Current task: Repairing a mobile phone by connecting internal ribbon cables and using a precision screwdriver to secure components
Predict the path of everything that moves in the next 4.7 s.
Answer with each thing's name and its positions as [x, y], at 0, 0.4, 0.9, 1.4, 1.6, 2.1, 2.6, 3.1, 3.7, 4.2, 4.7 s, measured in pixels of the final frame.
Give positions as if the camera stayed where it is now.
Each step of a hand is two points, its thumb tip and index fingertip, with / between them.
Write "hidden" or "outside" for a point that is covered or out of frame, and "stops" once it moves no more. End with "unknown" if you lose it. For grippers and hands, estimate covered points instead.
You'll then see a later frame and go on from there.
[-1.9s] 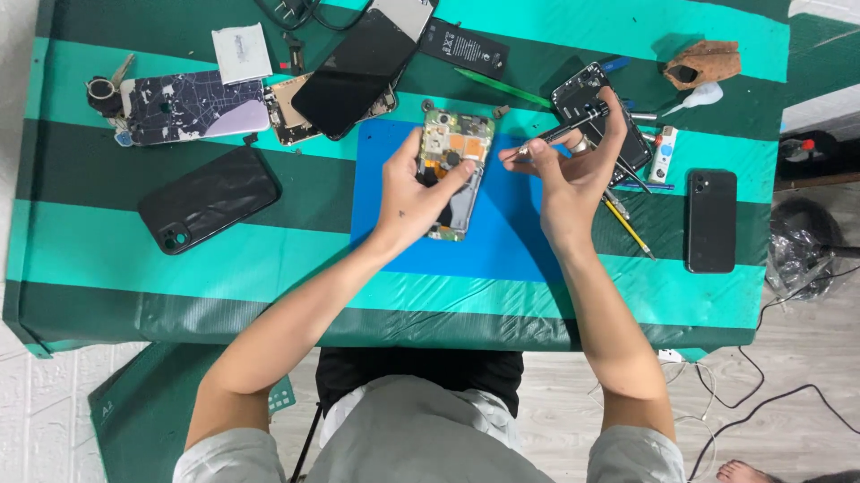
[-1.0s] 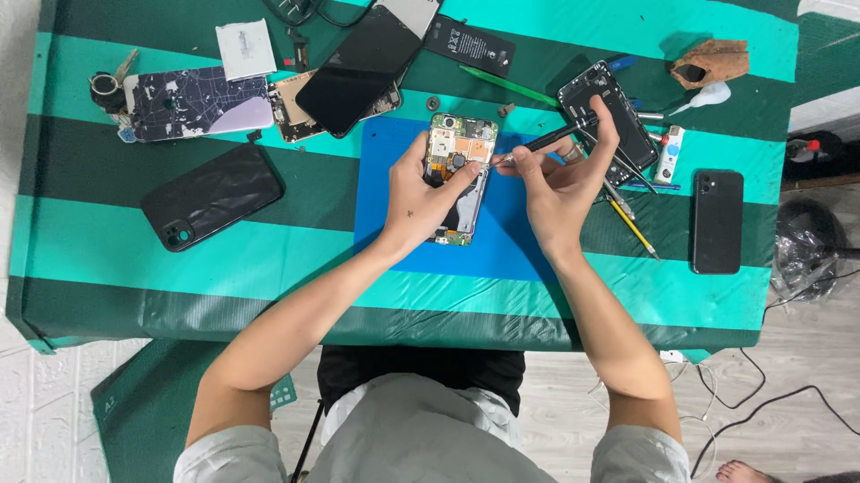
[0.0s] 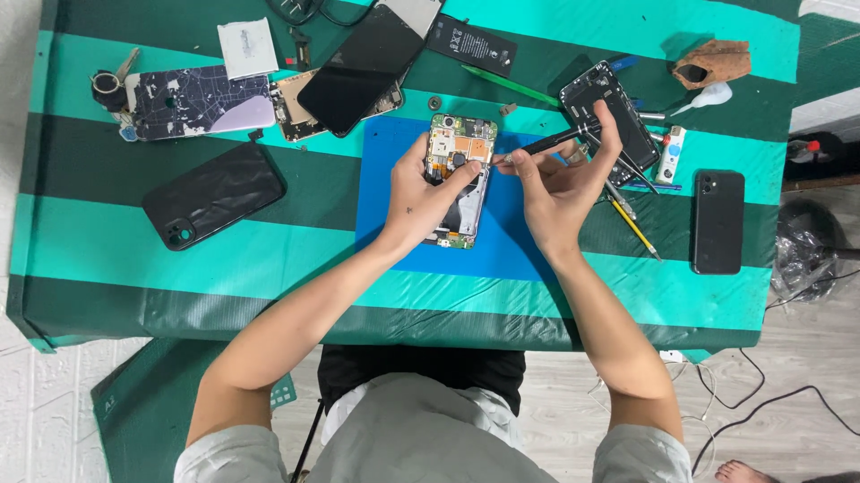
black precision screwdriver: [546, 142] [526, 161] [506, 177] stops
left hand: [481, 158]/[466, 146] [475, 161]/[457, 143] [482, 166]/[457, 137] [488, 168]/[458, 136] [496, 168]/[447, 132] stops
right hand: [517, 149]/[600, 107] [501, 169]/[568, 141] [493, 180]/[508, 171] [491, 191]/[509, 170] [494, 184]/[508, 169] [504, 182]/[507, 161] [490, 180]/[502, 173] [488, 183]/[510, 166] stops

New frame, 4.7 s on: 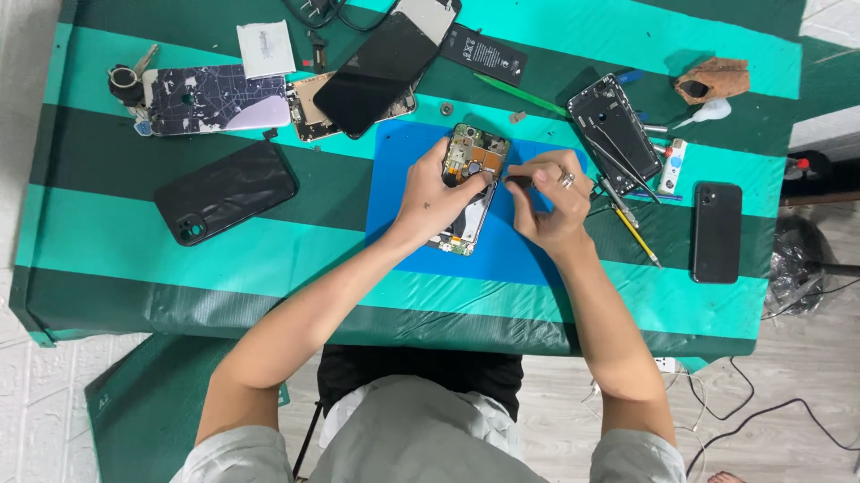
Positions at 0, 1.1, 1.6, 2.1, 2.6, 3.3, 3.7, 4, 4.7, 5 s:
opened phone with exposed circuit board: [466, 189] [463, 186] [438, 154] [444, 159] [446, 160] [447, 162] [460, 168] [476, 173] [482, 183] [483, 184]
black precision screwdriver: [519, 178] [537, 178] [554, 138] [552, 139] [551, 140] [552, 138] [569, 143] [573, 162] [550, 171] [549, 169]
left hand: [505, 172]/[454, 136] [490, 168]/[469, 146] [469, 127]/[410, 103] [474, 132]/[418, 107] [475, 135]/[422, 108] [477, 140]/[425, 111] [484, 153]/[445, 111] [493, 163]/[458, 119] [485, 176]/[473, 123] [484, 173]/[476, 116]
right hand: [507, 183]/[532, 172] [516, 171]/[525, 168] [545, 131]/[560, 126] [543, 132]/[556, 126] [543, 132]/[556, 127] [543, 133]/[558, 125] [566, 136]/[590, 115] [562, 163]/[591, 142] [538, 173]/[557, 162] [538, 169]/[557, 160]

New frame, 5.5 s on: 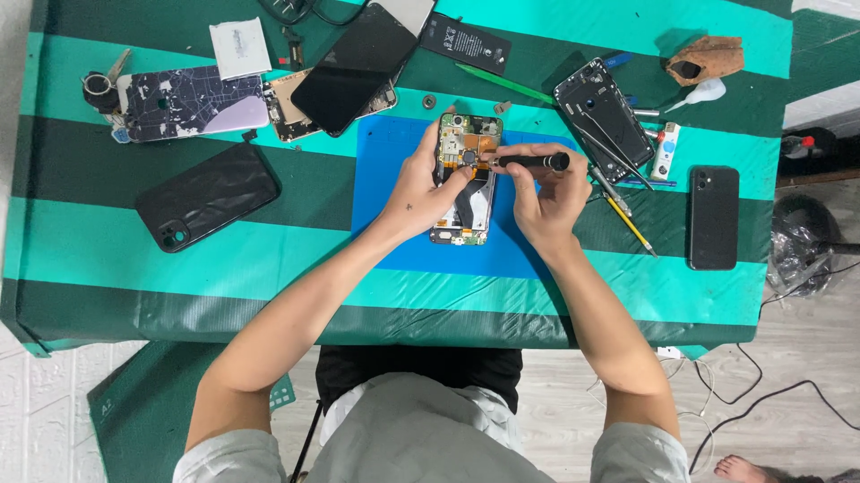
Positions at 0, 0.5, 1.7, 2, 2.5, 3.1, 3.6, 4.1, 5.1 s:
black precision screwdriver: [525, 161] [521, 161] [510, 167] [500, 168] stops
right hand: [515, 161]/[532, 151] [508, 161]/[528, 152] [494, 168]/[518, 149] [492, 176]/[512, 151] [490, 173]/[500, 153] [498, 173]/[504, 149] [490, 172]/[507, 155] [484, 172]/[508, 153] [487, 172]/[508, 147]

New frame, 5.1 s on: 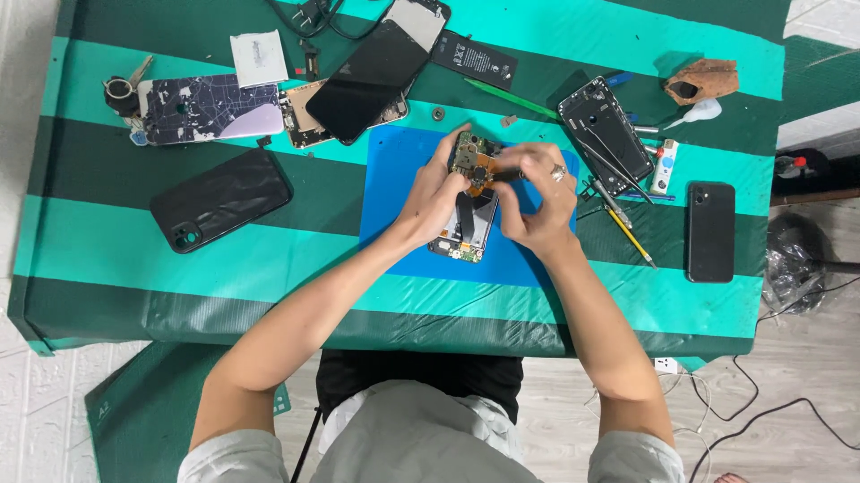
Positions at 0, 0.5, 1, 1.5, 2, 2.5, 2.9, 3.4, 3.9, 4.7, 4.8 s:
opened phone with exposed circuit board: [468, 195] [469, 194] [470, 194] [470, 194] [471, 195] [463, 179] [424, 151] [438, 156] [445, 160] [556, 129] [593, 109]
black precision screwdriver: [507, 174] [508, 175] [511, 177] [510, 177] [513, 179] [586, 157] [546, 133] [508, 202] [510, 219] stops
left hand: [464, 180]/[470, 119] [466, 179]/[472, 117] [465, 179]/[473, 119] [466, 183]/[476, 119] [467, 184]/[474, 121] [440, 152]/[433, 125] [409, 134]/[396, 102] [419, 153]/[418, 106] [430, 153]/[422, 104] [404, 132]/[428, 101] [393, 119]/[412, 103]
right hand: [496, 181]/[519, 158] [511, 183]/[521, 161] [503, 178]/[523, 162] [501, 178]/[522, 163] [500, 177]/[526, 164] [586, 154]/[648, 129] [538, 144]/[555, 113] [504, 204]/[493, 180] [547, 178]/[525, 155] [577, 141]/[578, 125] [609, 128]/[619, 115]

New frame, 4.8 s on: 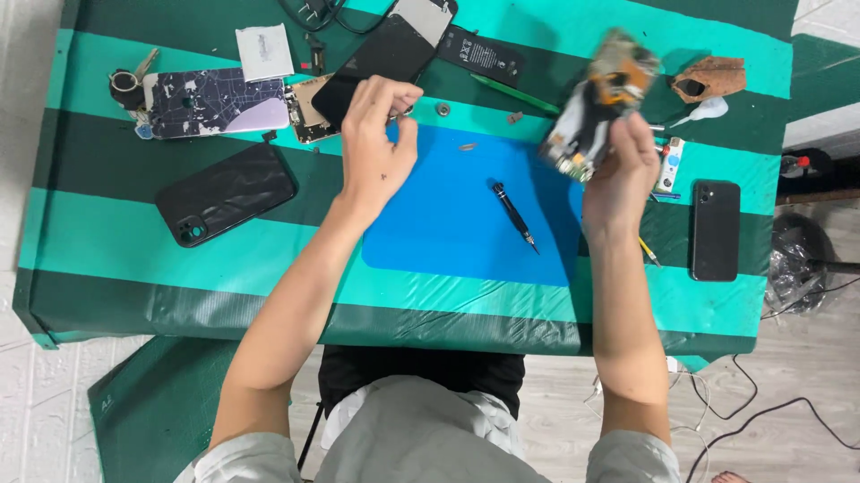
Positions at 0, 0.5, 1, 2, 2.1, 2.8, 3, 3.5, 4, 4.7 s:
opened phone with exposed circuit board: [599, 106] [619, 105] [594, 110] [586, 111] [584, 111] [583, 113] [583, 113] [581, 113] [565, 118] [521, 139]
small metal connector bracket: [466, 148] hidden hidden hidden hidden hidden hidden hidden [490, 160] [481, 141]
left hand: [399, 114]/[418, 99] [460, 153]/[466, 151] [470, 145]/[476, 152] [470, 139]/[484, 130] [480, 141]/[481, 131] [476, 148]/[485, 138] [469, 149]/[482, 142] [464, 144]/[479, 142] [482, 160]/[488, 163] [473, 148]/[474, 137]
right hand: [615, 126]/[625, 112] [639, 123]/[641, 112] [619, 125]/[619, 112] [610, 123]/[610, 110] [609, 124]/[609, 112] [608, 124]/[607, 111] [609, 124]/[608, 111] [605, 121]/[604, 106] [587, 127]/[586, 115] [546, 139]/[543, 129]

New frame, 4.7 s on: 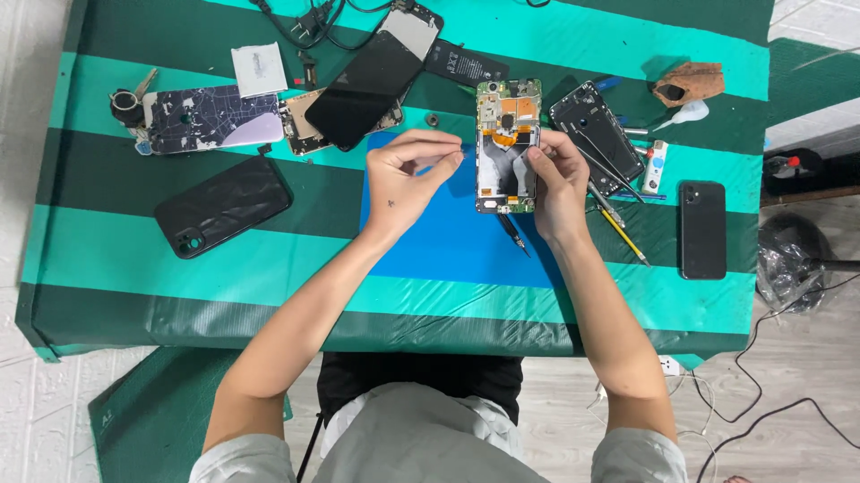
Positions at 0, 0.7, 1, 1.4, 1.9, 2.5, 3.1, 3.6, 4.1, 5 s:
opened phone with exposed circuit board: [508, 146] [485, 160] [480, 162] [477, 162] [472, 168] [473, 164] [472, 166] [472, 168] [472, 165] [467, 190]
left hand: [460, 156]/[459, 145] [459, 154]/[450, 138] [458, 151]/[448, 138] [456, 148]/[447, 138] [451, 154]/[443, 143] [453, 153]/[435, 142] [449, 155]/[427, 122] [448, 159]/[434, 126] [455, 151]/[444, 117] [473, 171]/[464, 164]
right hand: [532, 146]/[528, 136] [504, 158]/[505, 146] [501, 162]/[503, 150] [497, 165]/[500, 151] [492, 170]/[493, 156] [496, 165]/[497, 151] [496, 168]/[498, 156] [492, 170]/[495, 158] [490, 175]/[497, 157] [498, 167]/[495, 155]

